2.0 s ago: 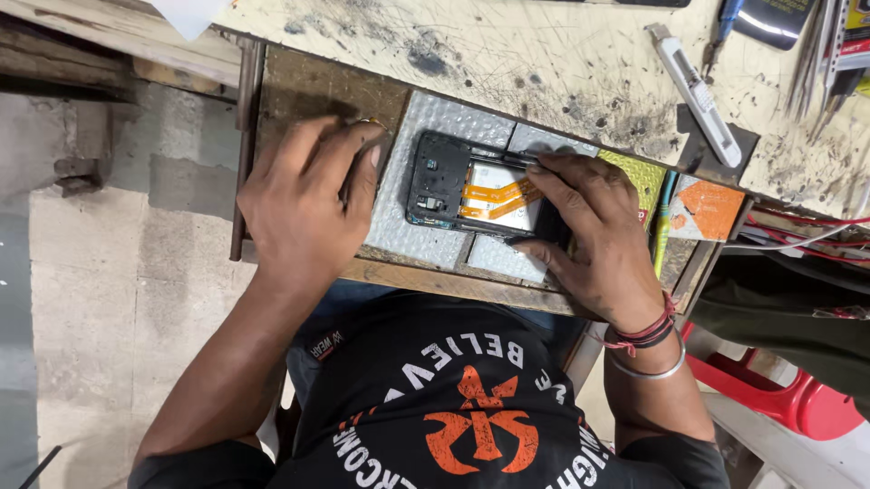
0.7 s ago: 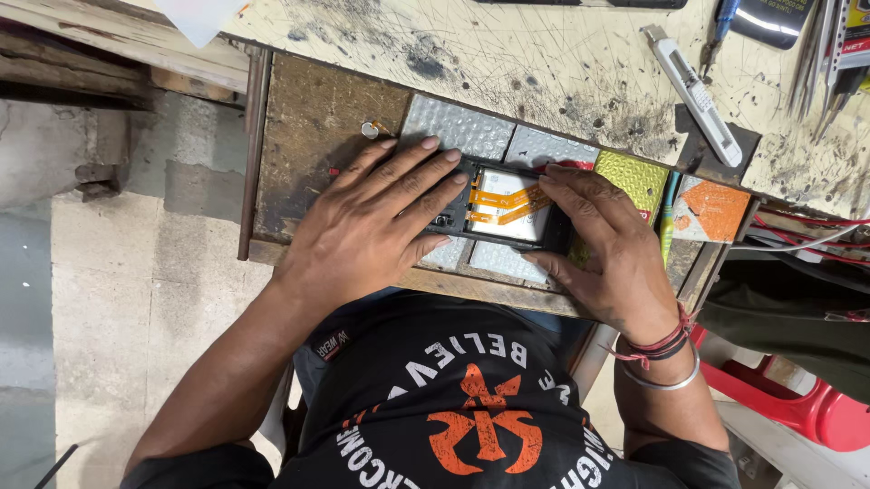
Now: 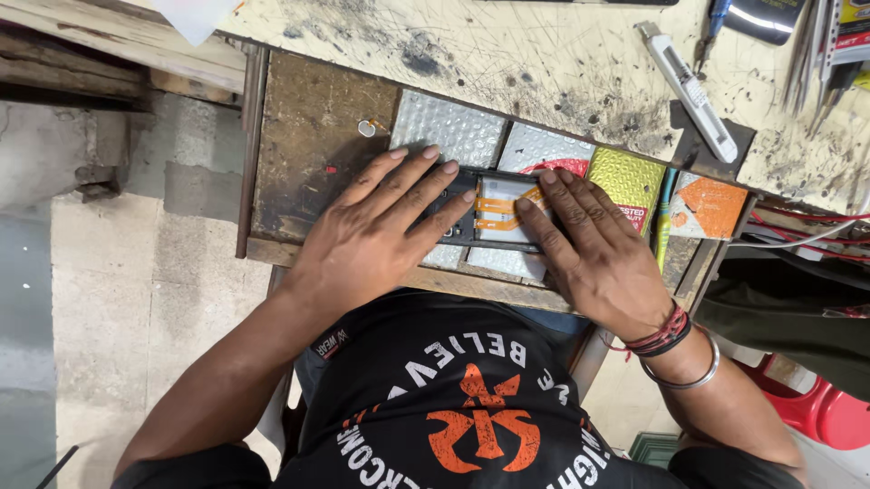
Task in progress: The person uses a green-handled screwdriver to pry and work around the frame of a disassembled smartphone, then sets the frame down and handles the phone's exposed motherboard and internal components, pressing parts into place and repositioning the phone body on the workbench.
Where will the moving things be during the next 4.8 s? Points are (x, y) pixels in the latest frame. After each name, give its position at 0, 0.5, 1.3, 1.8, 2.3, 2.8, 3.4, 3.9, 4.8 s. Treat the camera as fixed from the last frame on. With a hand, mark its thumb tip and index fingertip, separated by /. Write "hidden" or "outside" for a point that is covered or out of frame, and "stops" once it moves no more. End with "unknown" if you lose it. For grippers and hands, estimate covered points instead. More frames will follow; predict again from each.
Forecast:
smartphone body with orange flex cables: (492, 209) (497, 202) (500, 213) (517, 238) (516, 235) (521, 241) (515, 262) (538, 247) (546, 263)
black plastic phone frame: (489, 209) (494, 202) (500, 213) (517, 238) (516, 233) (522, 239) (520, 258) (539, 244) (547, 260)
left hand: (431, 236)/(465, 191) (438, 205)/(467, 179) (466, 212)/(516, 200) (481, 246)/(513, 233) (467, 235)/(506, 222) (481, 241)/(515, 224) (487, 244)/(509, 234) (510, 243)/(526, 218) (501, 256)/(538, 228)
right hand: (534, 256)/(524, 196) (542, 239)/(532, 200) (568, 234)/(546, 201) (523, 251)/(534, 218) (525, 254)/(530, 208) (536, 255)/(535, 217) (550, 280)/(573, 233) (592, 262)/(613, 243) (561, 268)/(577, 259)

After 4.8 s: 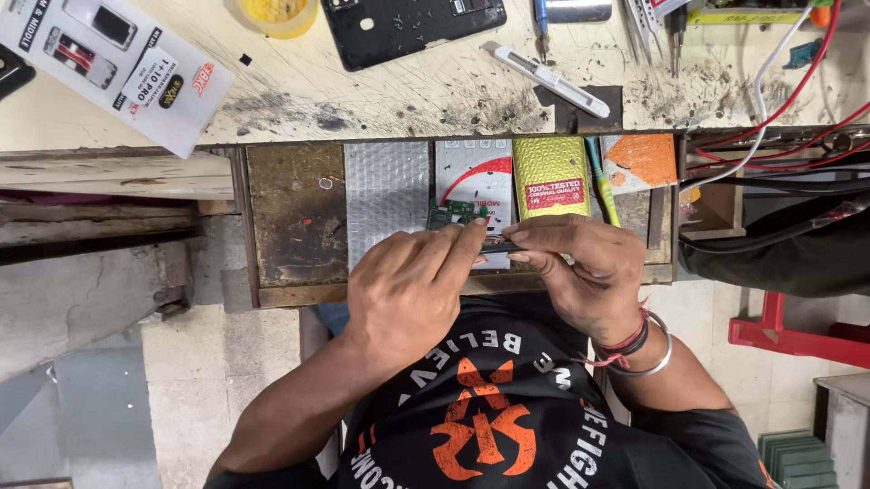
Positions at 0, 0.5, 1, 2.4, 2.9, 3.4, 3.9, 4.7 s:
smartphone body with orange flex cables: (498, 247) (487, 246) (478, 250) (470, 257) (469, 261) (458, 242) (468, 278) (465, 242)
black plastic phone frame: (498, 244) (487, 244) (478, 247) (470, 257) (469, 261) (458, 242) (473, 270) (468, 239)
left hand: (460, 252)/(477, 219) (418, 247)/(441, 230) (462, 256)/(465, 237) (443, 252)/(440, 240) (436, 258)/(435, 249) (461, 260)/(428, 178) (471, 273)/(488, 240) (480, 263)/(496, 221)
right hand: (514, 249)/(524, 237) (522, 241)/(538, 231) (498, 249)/(488, 233) (491, 251)/(490, 225) (489, 257)/(488, 232) (473, 261)/(478, 231) (516, 287)/(490, 264) (522, 254)/(500, 224)

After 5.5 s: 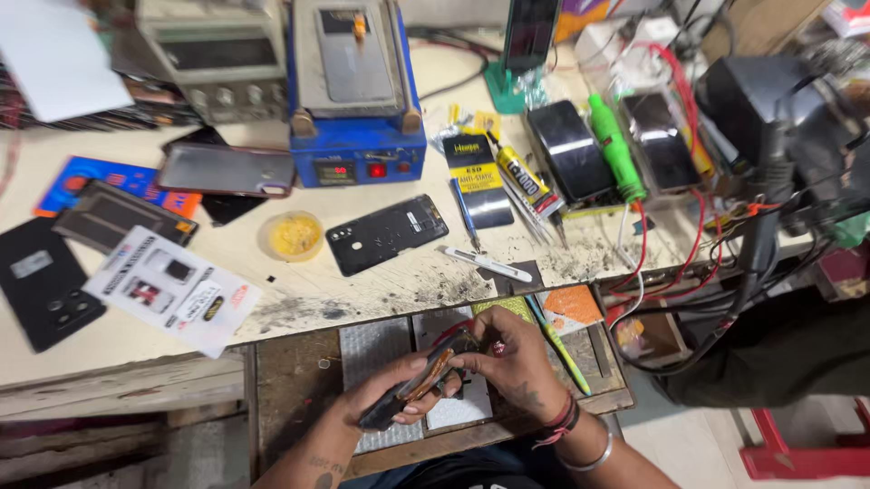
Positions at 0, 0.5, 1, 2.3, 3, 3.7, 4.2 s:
smartphone body with orange flex cables: (419, 383) (448, 353) (453, 339) (462, 302) (474, 298) (466, 306) (454, 311)
black plastic phone frame: (421, 380) (451, 348) (455, 336) (462, 302) (474, 298) (466, 306) (454, 311)
left hand: (424, 353)/(465, 362) (443, 365)/(480, 339) (459, 344)/(477, 328) (459, 315)/(463, 292) (483, 313)/(484, 306) (472, 322)/(472, 307) (461, 325)/(462, 307)
right hand: (451, 359)/(480, 339) (478, 319)/(496, 309) (480, 307)/(494, 302) (464, 326)/(476, 317) (471, 309)/(487, 316) (476, 328)/(484, 329) (464, 333)/(475, 323)

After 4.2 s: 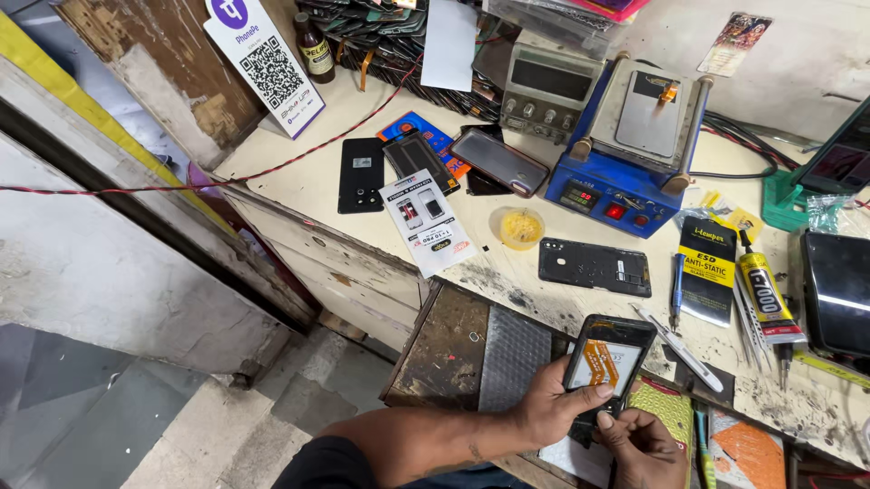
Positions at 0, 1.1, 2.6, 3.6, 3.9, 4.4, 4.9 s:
smartphone body with orange flex cables: (602, 374) (633, 439) (592, 445) (594, 441) (595, 438) (587, 428) (592, 430)
black plastic phone frame: (602, 374) (640, 441) (599, 441) (601, 438) (600, 434) (592, 423) (598, 426)
left hand: (605, 388)/(614, 374) (571, 361)/(664, 432) (590, 400)/(634, 439) (590, 402)/(635, 435) (588, 397)/(633, 431) (570, 389)/(614, 423) (576, 389)/(621, 435)
right hand: (600, 401)/(615, 400) (710, 430)/(718, 427) (649, 439)/(670, 435) (655, 419)/(670, 425) (659, 409)/(669, 414) (639, 407)/(661, 407) (640, 408)/(658, 411)

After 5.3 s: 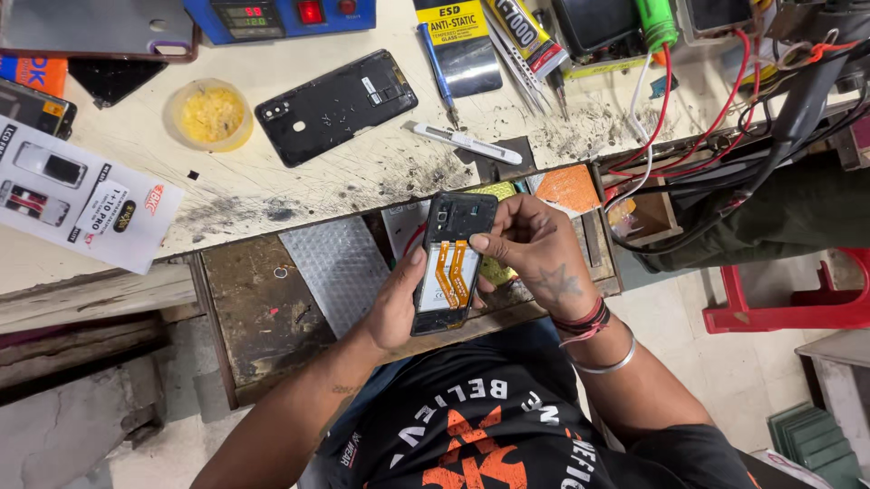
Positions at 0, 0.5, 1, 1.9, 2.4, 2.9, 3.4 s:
smartphone body with orange flex cables: (450, 265) (452, 256) (434, 258) (424, 256) (427, 248) (430, 254) (442, 242)
black plastic phone frame: (451, 258) (454, 248) (435, 251) (424, 249) (426, 240) (459, 232) (506, 253)
left hand: (415, 246)/(473, 245) (419, 224)/(477, 217) (402, 223)/(447, 214) (391, 225)/(431, 216) (380, 223)/(432, 213) (393, 220)/(445, 208) (407, 229)/(460, 218)
right hand: (477, 242)/(489, 225) (474, 226)/(488, 229) (450, 237)/(474, 232) (441, 229)/(459, 238) (443, 226)/(461, 219) (482, 244)/(493, 235) (537, 270)/(541, 250)

